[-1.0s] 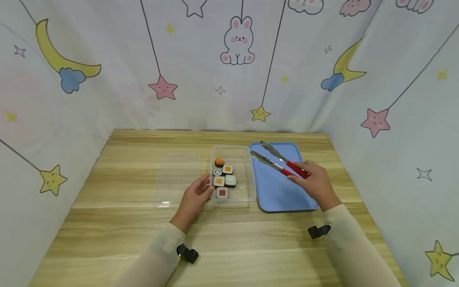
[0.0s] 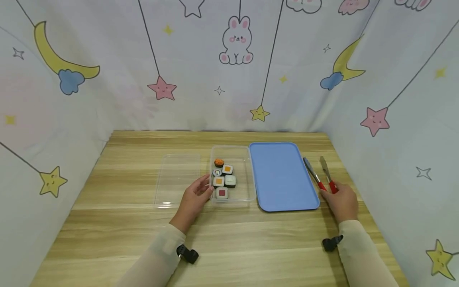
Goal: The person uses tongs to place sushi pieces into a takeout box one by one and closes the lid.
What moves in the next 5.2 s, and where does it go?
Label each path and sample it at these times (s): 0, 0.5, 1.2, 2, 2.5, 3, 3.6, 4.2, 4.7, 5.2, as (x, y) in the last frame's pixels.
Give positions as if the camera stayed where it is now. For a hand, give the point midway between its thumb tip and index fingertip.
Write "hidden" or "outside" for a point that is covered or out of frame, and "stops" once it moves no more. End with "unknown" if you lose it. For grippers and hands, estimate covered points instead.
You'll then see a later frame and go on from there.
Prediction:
clear plastic box lid: (178, 181) (178, 181) (178, 181) (180, 180) (179, 175) (182, 164) (207, 159) (222, 161) (227, 156) (231, 147)
left hand: (209, 180) (205, 178) (164, 173) (163, 172) (158, 166) (158, 156) (181, 154) (197, 154) (204, 150) (206, 147)
right hand: (321, 186) (319, 180) (186, 184) (184, 179) (182, 173) (193, 161) (227, 154) (237, 154) (244, 151) (248, 148)

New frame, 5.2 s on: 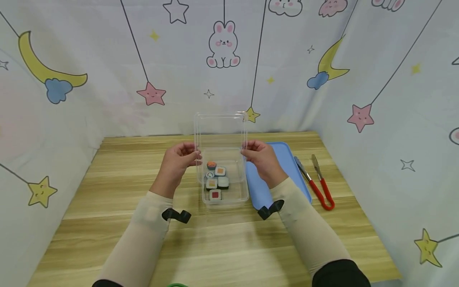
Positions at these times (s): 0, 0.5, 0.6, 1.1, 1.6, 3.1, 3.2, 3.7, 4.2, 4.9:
clear plastic box lid: (221, 148) (222, 145) (223, 146) (227, 155) (226, 161) (224, 166) (224, 167) (224, 169) (224, 171) (224, 173)
left hand: (197, 150) (197, 152) (197, 152) (200, 157) (201, 159) (201, 160) (201, 161) (203, 164) (204, 167) (204, 169)
right hand: (238, 149) (239, 150) (240, 149) (242, 154) (240, 156) (239, 159) (239, 160) (238, 162) (237, 166) (237, 167)

